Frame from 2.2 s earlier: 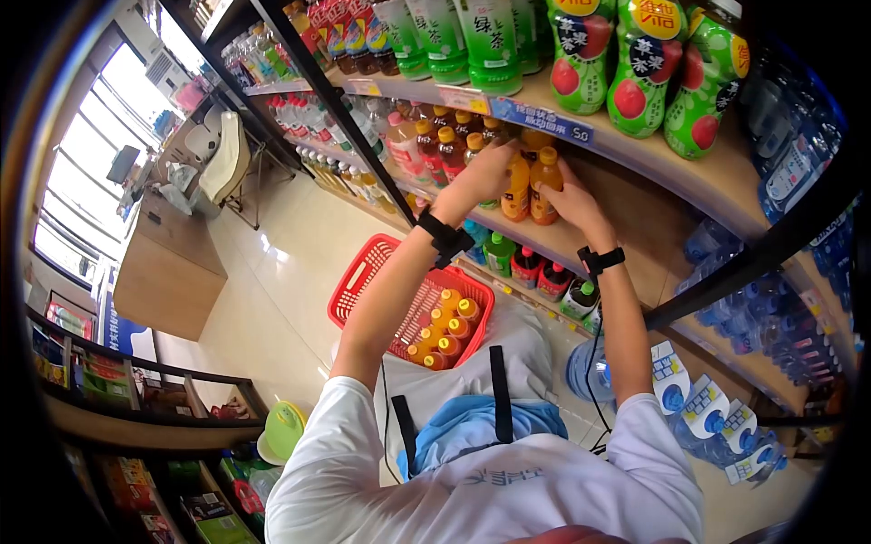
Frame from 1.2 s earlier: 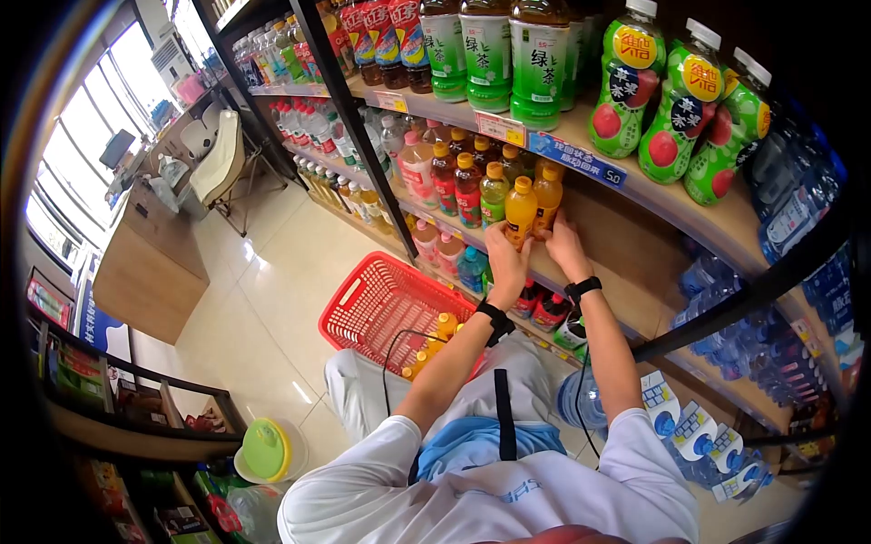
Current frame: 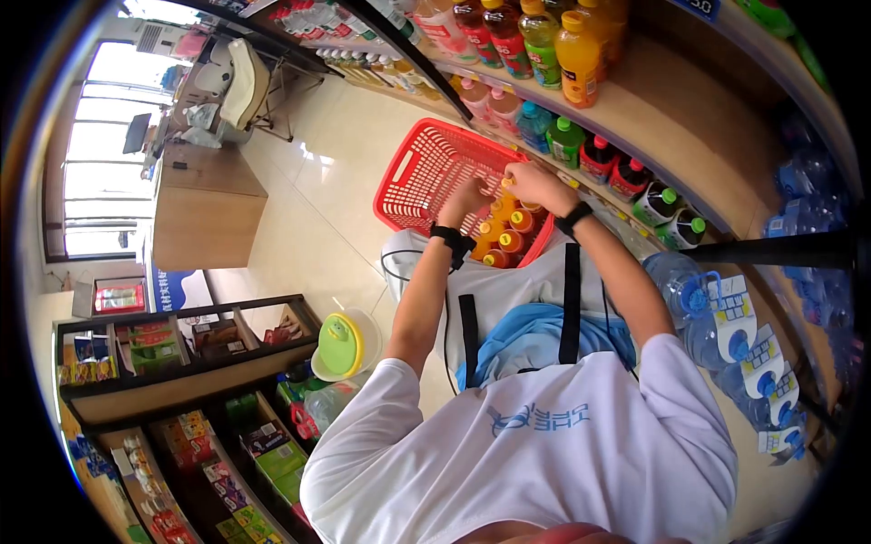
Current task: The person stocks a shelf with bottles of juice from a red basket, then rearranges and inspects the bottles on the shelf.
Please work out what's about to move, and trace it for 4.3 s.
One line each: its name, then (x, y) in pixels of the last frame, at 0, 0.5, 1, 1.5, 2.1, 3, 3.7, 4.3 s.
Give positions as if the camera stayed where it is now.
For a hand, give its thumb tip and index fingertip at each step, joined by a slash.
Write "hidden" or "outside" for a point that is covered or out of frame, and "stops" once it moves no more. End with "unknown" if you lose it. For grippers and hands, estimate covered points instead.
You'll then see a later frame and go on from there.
orange juice bottle with yellow cap: hidden (494, 229) (546, 187) (672, 113) (657, 86) (651, 38) (651, 28) (642, 31)
orange juice bottle with yellow cap: (509, 194) (511, 201) (605, 152) (704, 109) (691, 96) hidden hidden hidden
left hand: (499, 205)/(491, 189) (500, 204)/(494, 191) (542, 150)/(534, 122) (697, 86)/(664, 52) (672, 74)/(640, 42) (646, 86)/(631, 59) (643, 82)/(631, 54) (647, 77)/(628, 54)
right hand: (511, 179)/(514, 172) (501, 173)/(501, 164) (604, 113)/(622, 99) (705, 76)/(719, 70) (691, 64)/(708, 44) (660, 49)/(666, 20) (664, 43)/(658, 0) (656, 72)/(654, 77)

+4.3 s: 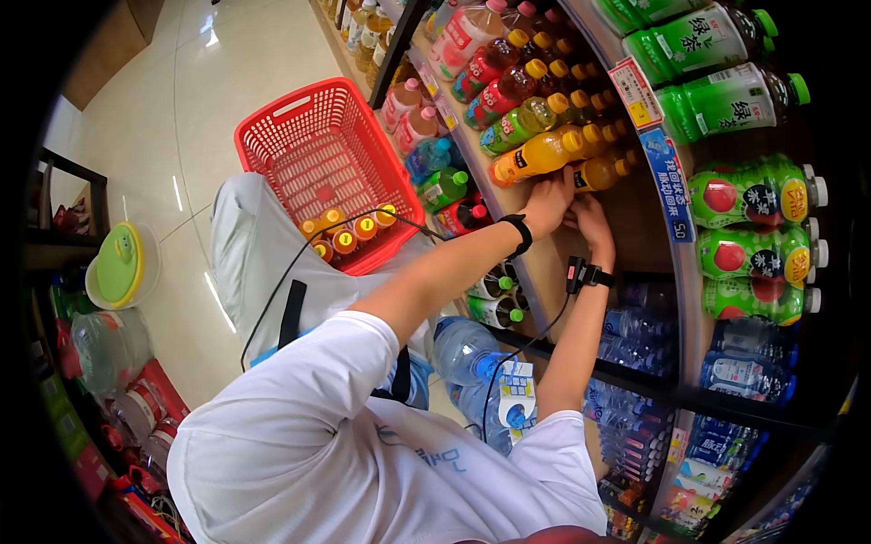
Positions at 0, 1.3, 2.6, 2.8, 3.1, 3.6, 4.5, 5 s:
orange juice bottle with yellow cap: hidden (417, 213) (615, 275) (607, 271) (604, 263) (601, 249) (605, 198) (618, 205)
orange juice bottle with yellow cap: hidden (325, 237) (590, 228) (583, 229) (593, 235) (587, 214) (583, 204) (578, 211)
left hand: (566, 196)/(570, 173) (325, 229)/(330, 209) (602, 207)/(586, 175) (596, 197)/(580, 169) (604, 207)/(578, 169) (542, 221)/(529, 191) (530, 211)/(521, 189) (495, 191)/(485, 169)
right hand: (574, 195)/(567, 196) (422, 185)/(435, 176) (615, 236)/(637, 247) (593, 259)/(618, 248) (567, 254)/(584, 242) (556, 250)/(577, 236) (553, 207)/(565, 196) (558, 223)/(564, 218)

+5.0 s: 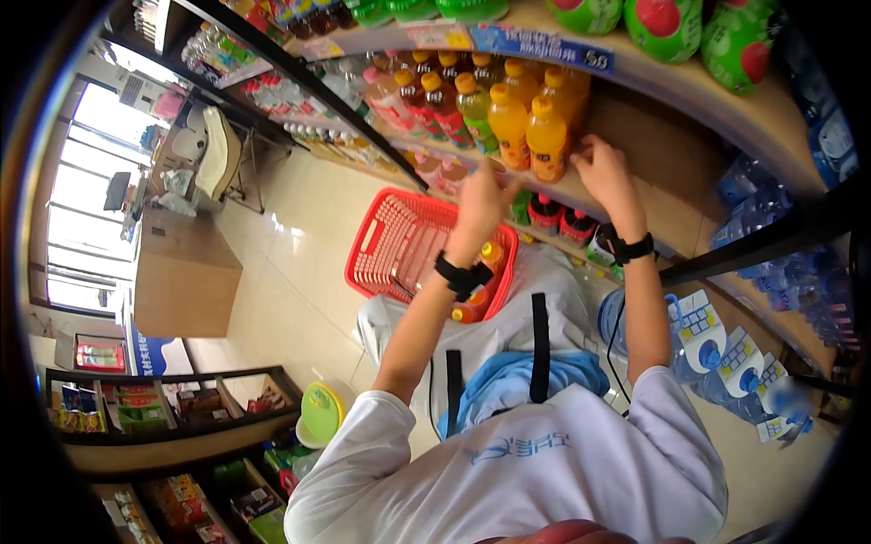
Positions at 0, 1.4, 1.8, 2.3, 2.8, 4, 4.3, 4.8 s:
Tropicana bottle with pink fruit label: hidden (460, 298) (456, 302) (450, 301) (443, 299) (449, 316) (544, 248) (611, 161)
Tropicana bottle with pink fruit label: hidden (480, 288) (474, 294) (469, 297) (463, 298) (487, 278) (607, 202) (662, 175)
left hand: (512, 173)/(491, 165) (459, 308)/(454, 298) (461, 308)/(449, 305) (451, 298)/(441, 294) (446, 296)/(437, 292) (457, 310)/(452, 269) (561, 252)/(561, 198) (636, 129)/(621, 102)
right hand: (579, 148)/(585, 137) (470, 283)/(465, 276) (468, 283)/(466, 277) (472, 283)/(468, 277) (465, 282)/(464, 281) (514, 251)/(514, 234) (639, 168)/(643, 147) (667, 132)/(677, 122)

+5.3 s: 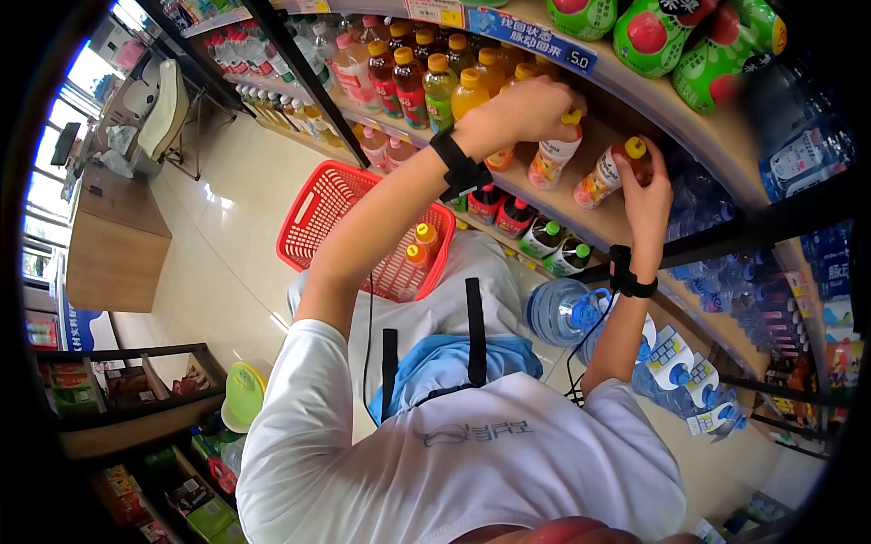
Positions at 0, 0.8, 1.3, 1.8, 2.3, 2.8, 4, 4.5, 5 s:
Tropicana bottle with pink fruit label: (554, 152) (547, 133) (541, 125) (542, 143) stops
Tropicana bottle with pink fruit label: (607, 174) (576, 116) (566, 103) stops
Tropicana bottle with pink fruit label: (418, 257) (418, 257) (418, 257) (418, 257) (415, 253) (469, 211) (601, 133) (590, 128) (580, 98)
left hand: (573, 131)/(577, 110) (561, 146)/(565, 98) (560, 140)/(560, 85) (409, 186)/(398, 184) (417, 245)/(412, 238) (468, 193)/(458, 167) (526, 191)/(511, 163) (524, 192)/(509, 161) (525, 184)/(511, 160)
right hand: (619, 152)/(640, 136) (558, 140)/(572, 112) (552, 138)/(561, 99) (485, 217)/(481, 213) (433, 254)/(432, 238) (470, 239)/(473, 206) (589, 142)/(602, 120) (576, 138)/(587, 110) (560, 110)/(567, 83)

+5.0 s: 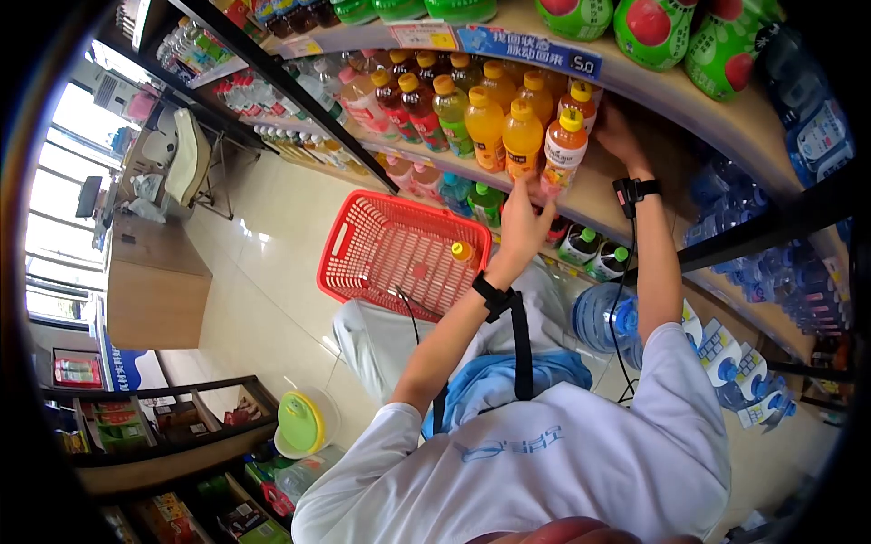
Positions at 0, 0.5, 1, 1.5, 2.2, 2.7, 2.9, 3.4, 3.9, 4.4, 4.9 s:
Tropicana bottle with pink fruit label: (563, 151) (563, 151) (563, 151) (563, 151) (563, 151) (567, 140) (570, 136) (517, 165) (428, 238) (365, 254) (363, 241)
Tropicana bottle with pink fruit label: (595, 98) hidden hidden hidden hidden hidden (589, 80) hidden hidden hidden hidden
Tropicana bottle with orange fruit label: (464, 254) (464, 254) (464, 254) (459, 251) (478, 262) (628, 183) (618, 170) (605, 165) (603, 183) stops
left hand: (553, 196)/(536, 173) (473, 193)/(466, 192) (441, 235)/(433, 237) (468, 251)/(459, 236) (489, 265)/(484, 234) (580, 159)/(553, 113) (585, 135)/(560, 113) (491, 129)/(479, 114) (286, 242)/(302, 206) (336, 360)/(282, 317) (338, 359)/(279, 323)
right hand: (577, 112)/(579, 82) (600, 102)/(585, 100) (590, 113)/(573, 107) (591, 198)/(590, 188) (484, 277)/(493, 230) (609, 185)/(624, 169) (596, 179)/(617, 163) (597, 192)/(629, 173) (445, 321)/(421, 279) (384, 315)/(359, 289) (389, 303)/(362, 280)

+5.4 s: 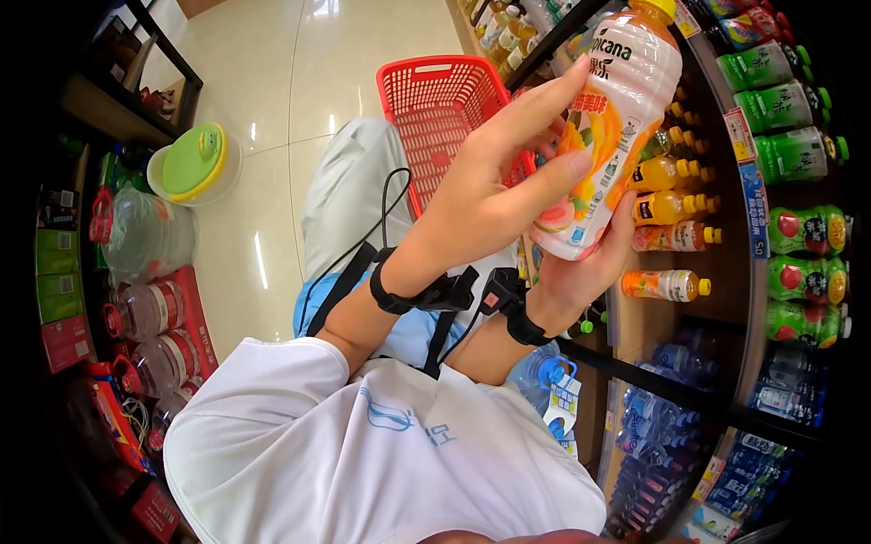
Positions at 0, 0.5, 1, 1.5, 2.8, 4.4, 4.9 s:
Tropicana bottle with pink fruit label: (606, 129) (609, 126) (580, 119) (579, 134) (582, 138) (559, 139) (592, 166)
left hand: (578, 166)/(575, 68) (577, 164)/(572, 68) (562, 131)/(567, 79) (547, 142)/(565, 91) (573, 179)/(557, 59) (559, 193)/(523, 70) (578, 449)/(562, 170)
right hand: (637, 196)/(603, 149) (640, 191)/(607, 140) (643, 216)/(623, 132) (588, 216)/(630, 142) (547, 224)/(627, 169) unknown

